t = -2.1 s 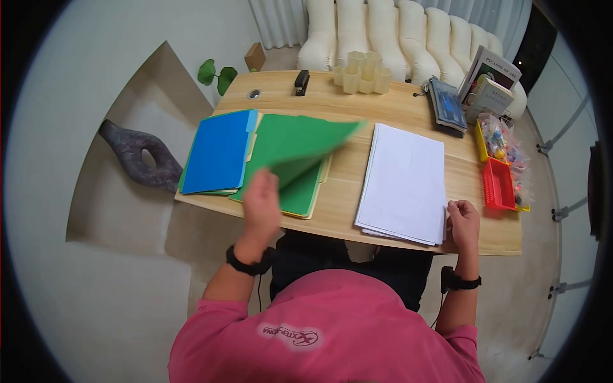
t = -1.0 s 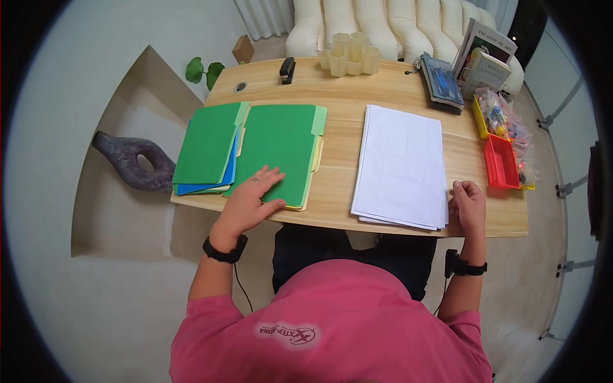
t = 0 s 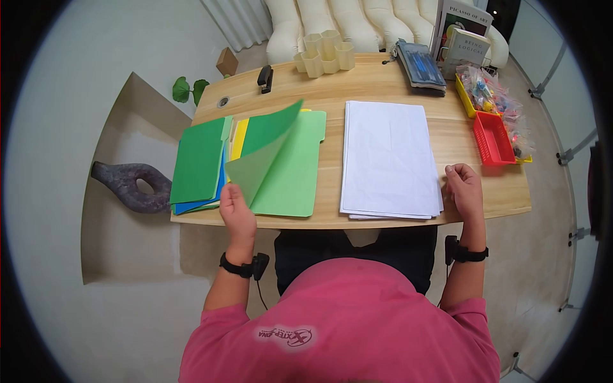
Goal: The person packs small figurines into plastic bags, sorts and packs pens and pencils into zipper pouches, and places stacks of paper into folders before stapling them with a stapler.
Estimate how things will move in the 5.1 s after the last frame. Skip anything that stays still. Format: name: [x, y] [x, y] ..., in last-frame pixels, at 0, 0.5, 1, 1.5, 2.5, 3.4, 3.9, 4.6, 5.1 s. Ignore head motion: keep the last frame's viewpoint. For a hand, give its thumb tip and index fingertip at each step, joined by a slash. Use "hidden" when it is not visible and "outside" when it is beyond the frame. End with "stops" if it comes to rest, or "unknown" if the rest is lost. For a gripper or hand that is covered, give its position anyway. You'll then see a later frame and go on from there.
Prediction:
green folder: [278, 165] [274, 162] [268, 160] [274, 161] [282, 162] [258, 142] [221, 128] [212, 163] [240, 161]
stack of yellow folders: [238, 139] [238, 139] [238, 139] [274, 217] [272, 224] [218, 110] [258, 122] [233, 160] [197, 160]
folder stack with blue folder: [216, 187] [216, 187] [216, 187] [216, 187] [216, 187] [216, 187] [216, 187] [216, 187] [184, 150]
left hand: [234, 184]/[242, 184] [289, 219]/[265, 185] [266, 169]/[248, 157] [263, 144]/[242, 139] [271, 141]/[257, 141] [221, 146]/[212, 125] [193, 143]/[187, 130] [192, 164]/[187, 163] [215, 170]/[200, 171]
right hand: [448, 166]/[449, 174] [448, 167]/[448, 174] [449, 166]/[448, 174] [420, 192]/[416, 191] [301, 230]/[312, 203] [295, 148]/[304, 107] [307, 158]/[319, 118] [323, 199]/[332, 163] [271, 181]/[289, 167]

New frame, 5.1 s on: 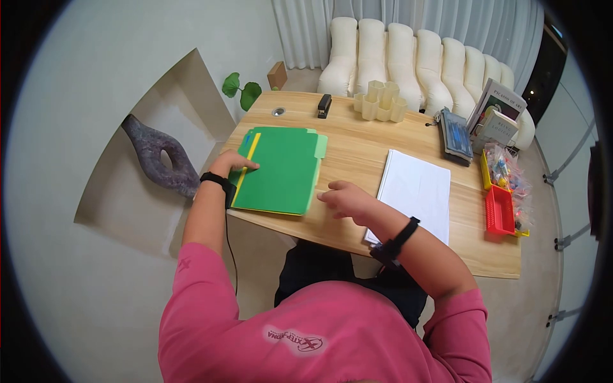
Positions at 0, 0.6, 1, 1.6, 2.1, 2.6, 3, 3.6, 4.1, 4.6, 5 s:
green folder: [281, 169] [299, 150] [310, 148] [315, 161] [317, 152] [317, 149] [303, 145] [303, 157] stops
stack of yellow folders: [250, 153] [297, 89] [303, 96] [311, 129] [312, 108] [316, 101] [348, 145] [337, 160] stops
folder stack with blue folder: [246, 140] [243, 110] hidden hidden hidden hidden [427, 179] [379, 138] hidden hidden hidden
stack of white paper: [416, 194] [416, 194] [416, 194] [416, 194] [416, 194] [416, 194] [416, 194] [416, 194] [416, 194] [432, 211] [428, 211]
left hand: [257, 169]/[239, 165] [272, 157]/[268, 140] [278, 163]/[274, 144] [287, 167]/[276, 149] [289, 162]/[279, 143] [284, 162]/[281, 150] [273, 140]/[281, 135] [280, 151]/[278, 155] [334, 153]/[324, 136] [402, 192]/[385, 188] [404, 199]/[387, 184]
right hand: [318, 195]/[330, 189] [340, 165]/[365, 145] [352, 162]/[362, 140] [352, 167]/[363, 143] [353, 161]/[368, 135] [356, 160]/[359, 145] [438, 151]/[432, 143] [465, 218]/[467, 210] [448, 224]/[458, 215] [445, 216]/[458, 206] [442, 216]/[454, 207]

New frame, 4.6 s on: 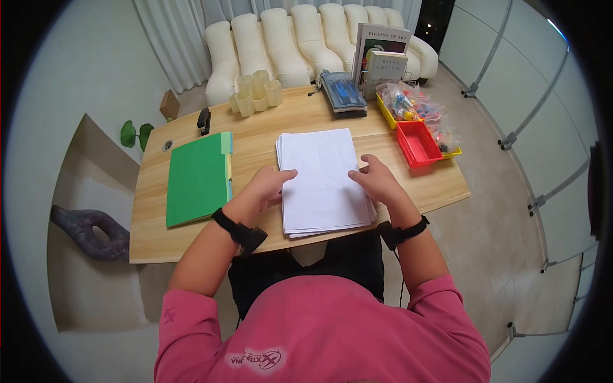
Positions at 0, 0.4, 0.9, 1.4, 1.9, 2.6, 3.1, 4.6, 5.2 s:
stack of white paper: [323, 181] [321, 181] [319, 181] [321, 182] [324, 182] [290, 137] [286, 140] [283, 128] [288, 155]
left hand: [295, 173]/[282, 175] [304, 178]/[284, 170] [303, 163]/[296, 170] [303, 164]/[288, 158] [311, 171]/[307, 165] [266, 151]/[256, 131] [263, 151]/[252, 133] [258, 157]/[252, 144] [263, 163]/[263, 166]
right hand: [351, 175]/[365, 159] [349, 176]/[361, 162] [349, 178]/[360, 165] [350, 178]/[360, 166] [351, 178]/[360, 167] [326, 139]/[327, 122] [323, 135]/[328, 115] [319, 144]/[319, 127] [312, 151]/[315, 146]

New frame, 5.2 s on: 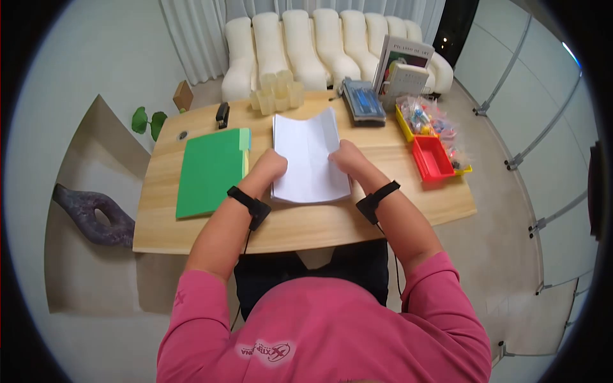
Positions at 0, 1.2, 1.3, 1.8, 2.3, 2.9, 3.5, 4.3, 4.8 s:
thin bundle of creased white sheets: hidden hidden hidden hidden hidden [312, 152] [310, 144] [310, 135] [317, 137]
left hand: [281, 163]/[280, 166] [295, 196]/[300, 175] [293, 196]/[299, 174] [292, 196]/[299, 176] [292, 195]/[297, 178] [290, 189]/[295, 179] [291, 173]/[298, 168] [290, 152]/[296, 147] [290, 150]/[286, 119]
right hand: [331, 156]/[334, 152] [343, 143]/[345, 148] [343, 143]/[345, 148] [342, 143]/[345, 148] [342, 143]/[345, 148] [342, 143]/[344, 149] [343, 142]/[347, 153] [344, 135]/[346, 147] [342, 135]/[335, 125]

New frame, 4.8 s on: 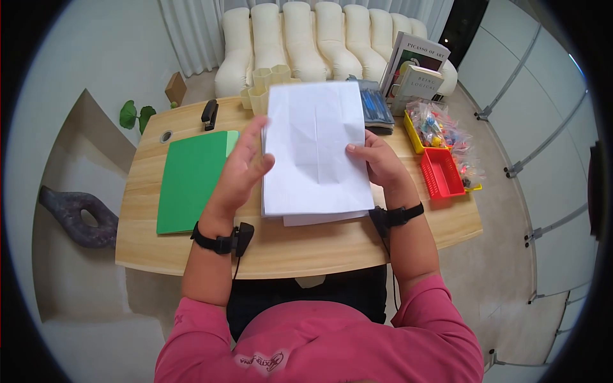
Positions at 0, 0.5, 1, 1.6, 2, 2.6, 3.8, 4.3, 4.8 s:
green folder: [193, 180] [193, 180] [193, 180] [193, 180] [195, 184] [195, 200] [153, 205] stops
thin bundle of creased white sheets: [316, 148] [309, 118] [306, 130] [329, 114] [348, 105] [340, 101] [214, 188] stops
left hand: [283, 171]/[279, 129] [262, 145]/[265, 129] [263, 145]/[262, 124] [241, 139]/[240, 123] [211, 239]/[201, 205] [210, 257]/[203, 230] [158, 232]/[157, 227] [161, 234]/[167, 234] [162, 235]/[169, 236]
right hand: [347, 148]/[339, 135] [346, 144]/[346, 119] [347, 142]/[347, 116] [366, 127]/[365, 114] [381, 122]/[381, 110] [379, 118]/[377, 104] [232, 175]/[236, 170] [231, 172]/[237, 167] [230, 173]/[247, 161]

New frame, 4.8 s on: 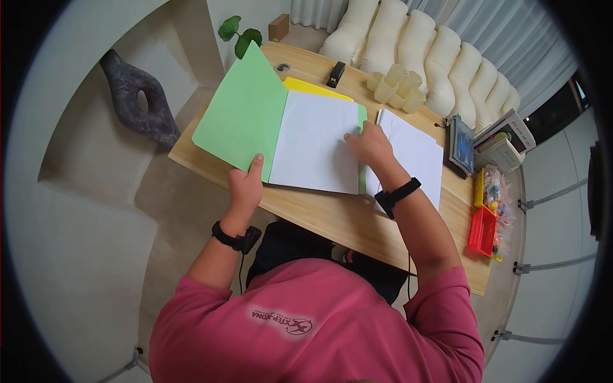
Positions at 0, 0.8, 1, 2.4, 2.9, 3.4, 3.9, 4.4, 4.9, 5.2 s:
green folder: [266, 128] [268, 115] [269, 116] [273, 115] [273, 114] [272, 114] [275, 119] [338, 142] stops
black stapler: [336, 75] [337, 75] [338, 63] [330, 66] [343, 78] [347, 81] [351, 77] stops
left hand: [259, 155]/[261, 159] [259, 155]/[257, 146] stops
right hand: [348, 137]/[364, 135] [333, 66]/[340, 70] [334, 60]/[338, 64] [328, 55]/[328, 58] [345, 63]/[343, 68] [349, 66]/[348, 71] [358, 66]/[369, 86] [379, 125]/[377, 138] [361, 143]/[367, 138] [370, 169]/[372, 161]

